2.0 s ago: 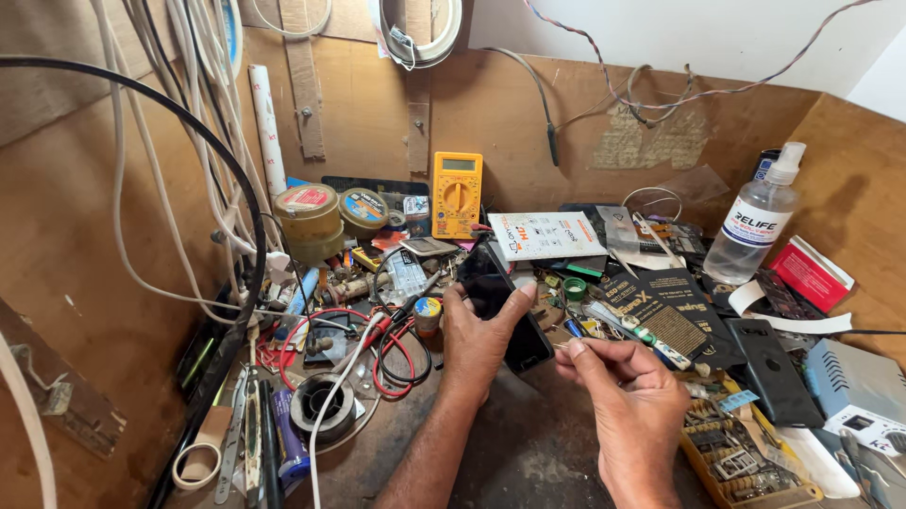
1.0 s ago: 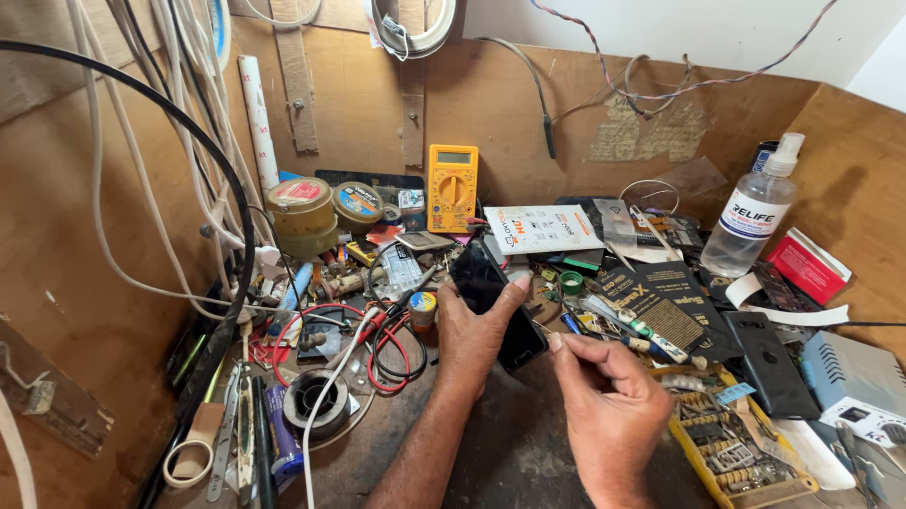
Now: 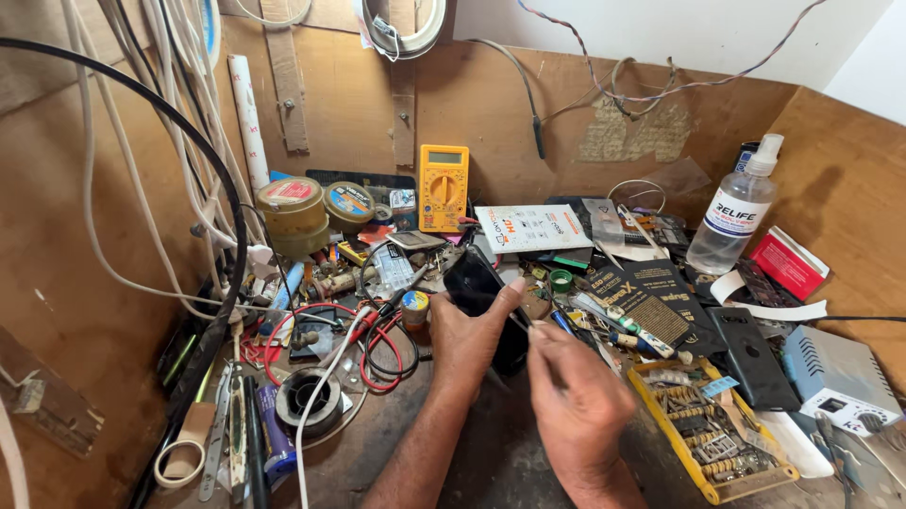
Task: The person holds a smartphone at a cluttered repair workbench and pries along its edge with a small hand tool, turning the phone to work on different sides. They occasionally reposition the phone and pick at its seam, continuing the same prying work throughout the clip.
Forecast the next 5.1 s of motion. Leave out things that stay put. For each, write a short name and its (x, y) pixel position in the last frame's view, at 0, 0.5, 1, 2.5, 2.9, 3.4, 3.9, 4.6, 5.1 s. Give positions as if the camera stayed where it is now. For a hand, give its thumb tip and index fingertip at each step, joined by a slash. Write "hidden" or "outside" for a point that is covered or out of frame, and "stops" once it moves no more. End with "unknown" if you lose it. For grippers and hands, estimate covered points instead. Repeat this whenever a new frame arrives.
bent metal paperclip: (522, 325) (568, 357) hidden hidden hidden hidden hidden hidden (567, 358)
left hand: (519, 287)/(473, 296) (524, 287)/(460, 290) (529, 288)/(455, 279) (542, 301)/(478, 268) (540, 301)/(471, 263) (540, 301)/(473, 263) (539, 299)/(470, 259) (530, 295)/(460, 260) (522, 285)/(460, 265)
right hand: (537, 341)/(545, 335) (578, 355)/(580, 354) (561, 337)/(563, 333) (547, 357)/(556, 360) (550, 355)/(559, 359) (538, 348)/(538, 360) (534, 345)/(535, 357) (568, 350)/(559, 358) (578, 351)/(580, 344)

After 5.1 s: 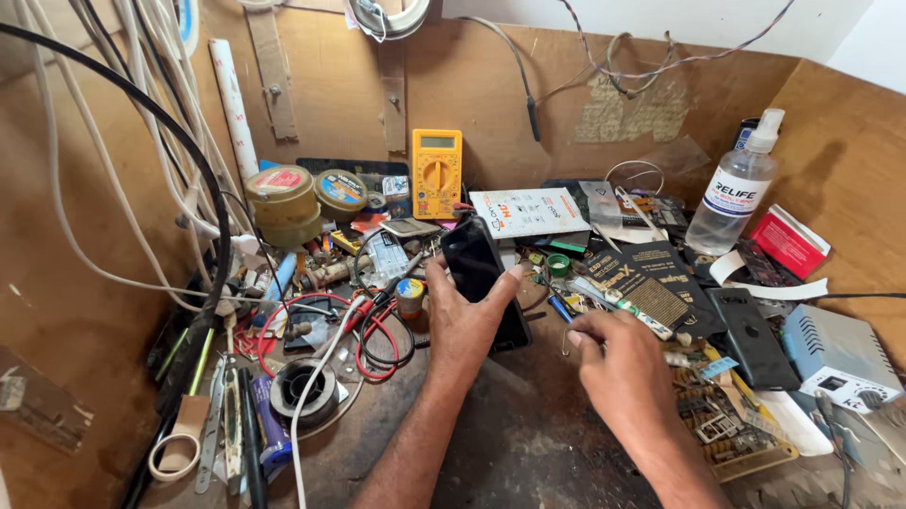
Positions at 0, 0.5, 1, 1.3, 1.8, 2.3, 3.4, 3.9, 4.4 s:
bent metal paperclip: (565, 344) (561, 349) (567, 354) (561, 321) (548, 322) (543, 317) hidden hidden (552, 331)
left hand: (518, 270)/(455, 252) (509, 268)/(477, 258) (509, 269)/(480, 263) (508, 267)/(484, 262) (512, 268)/(470, 265) (514, 269)/(468, 266) (522, 270)/(444, 261) (524, 270)/(491, 258) (519, 286)/(488, 273)
right hand: (576, 336)/(578, 329) (566, 336)/(579, 334) (573, 334)/(579, 332) (579, 320)/(573, 304) (570, 316)/(565, 312) (557, 319)/(555, 311) (570, 311)/(577, 311) (560, 343)/(554, 328) (564, 341)/(568, 327)

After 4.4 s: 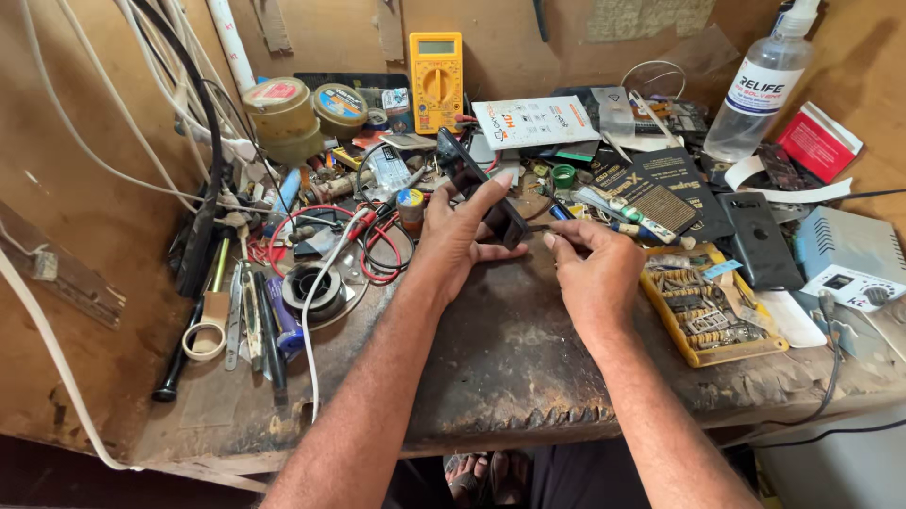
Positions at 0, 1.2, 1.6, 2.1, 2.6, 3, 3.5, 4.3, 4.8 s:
black smartphone: (480, 188) (498, 187) (498, 186) (497, 186) (497, 182) (496, 183) (495, 182) (492, 185) (490, 189)
bent metal paperclip: (539, 229) (539, 198) (522, 192) (515, 193) (514, 185) (507, 186) (524, 203) (555, 233) (555, 233)
left hand: (501, 180)/(478, 176) (510, 187)/(511, 177) (510, 187)/(510, 173) (511, 186)/(507, 175) (514, 187)/(507, 181) (517, 183)/(509, 184) (513, 179)/(509, 183) (511, 173)/(503, 191) (512, 169)/(496, 190)
right hand: (550, 237)/(554, 225) (563, 216)/(560, 208) (544, 213)/(545, 203) (543, 213)/(543, 206) (541, 207)/(544, 199) (538, 210)/(542, 198) (534, 210)/(536, 197) (601, 199)/(605, 192) (584, 216)/(590, 210)

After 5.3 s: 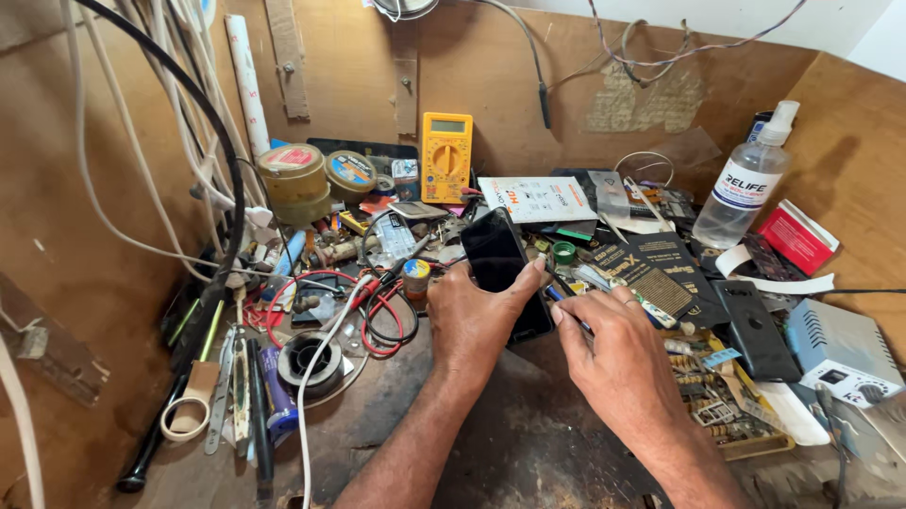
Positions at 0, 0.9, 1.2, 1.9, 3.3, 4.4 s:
left hand: (538, 265)/(497, 276) (551, 282)/(490, 263) (554, 283)/(496, 259) (532, 267)/(481, 257) (550, 275)/(490, 258) (551, 280)/(490, 254)
right hand: (561, 317)/(566, 311) (551, 330)/(554, 332) (546, 331)/(556, 337) (539, 310)/(538, 318) (548, 322)/(541, 321) (548, 326)/(553, 327)

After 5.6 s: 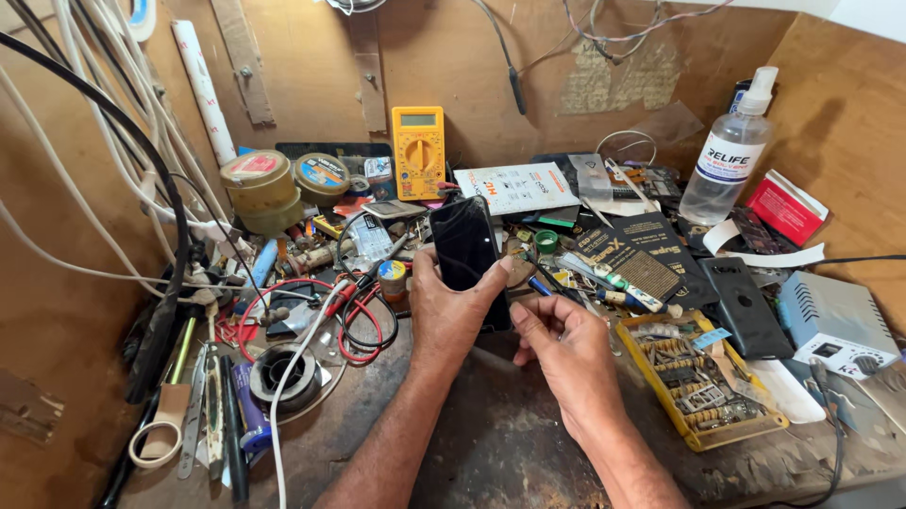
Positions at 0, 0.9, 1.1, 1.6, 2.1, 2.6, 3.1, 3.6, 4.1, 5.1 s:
bent metal paperclip: hidden hidden hidden (570, 338) (557, 334) (558, 338) (556, 323) (554, 306) (546, 280) (520, 282)
left hand: (505, 262)/(456, 254) (519, 270)/(457, 254) (509, 264)/(456, 252) (507, 259)/(471, 251) (491, 256)/(487, 247) (490, 255)/(493, 246) stops
right hand: (515, 310)/(515, 317) (518, 309)/(513, 326) (536, 315)/(529, 324) (587, 322)/(595, 321) (563, 335)/(584, 338) (564, 331)/(573, 328) (573, 302)/(563, 281) (566, 295)/(550, 284) (562, 294)/(558, 282) (538, 286)/(535, 284)

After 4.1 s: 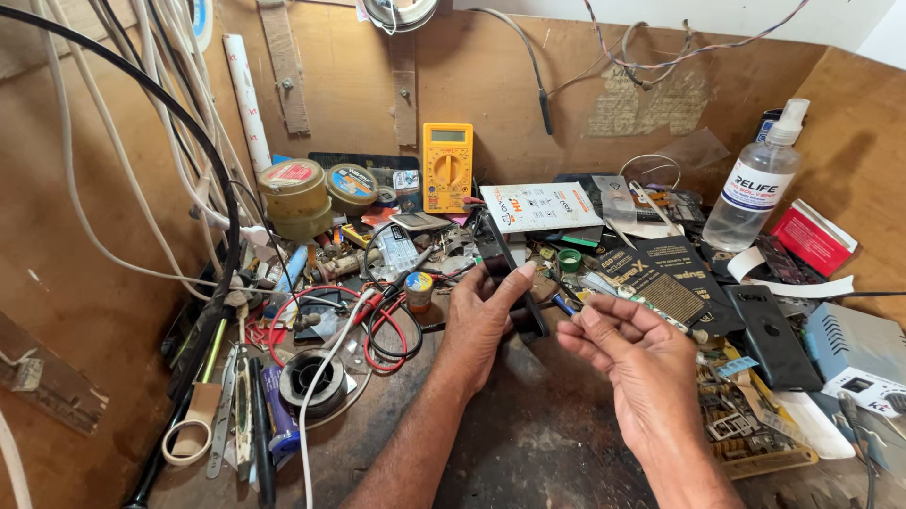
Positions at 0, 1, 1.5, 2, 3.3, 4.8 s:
bent metal paperclip: (576, 301) (552, 302) (550, 301) (544, 306) (548, 304) hidden
left hand: (525, 269)/(521, 268) (527, 271)/(524, 268) (528, 270)/(524, 267) (528, 276)/(521, 269) (529, 272)/(522, 267) (538, 272)/(488, 259)
right hand: (592, 316)/(588, 303) (570, 307)/(566, 305) (566, 308)/(565, 304) (561, 312)/(564, 308) (564, 312)/(568, 308) (585, 315)/(586, 311)

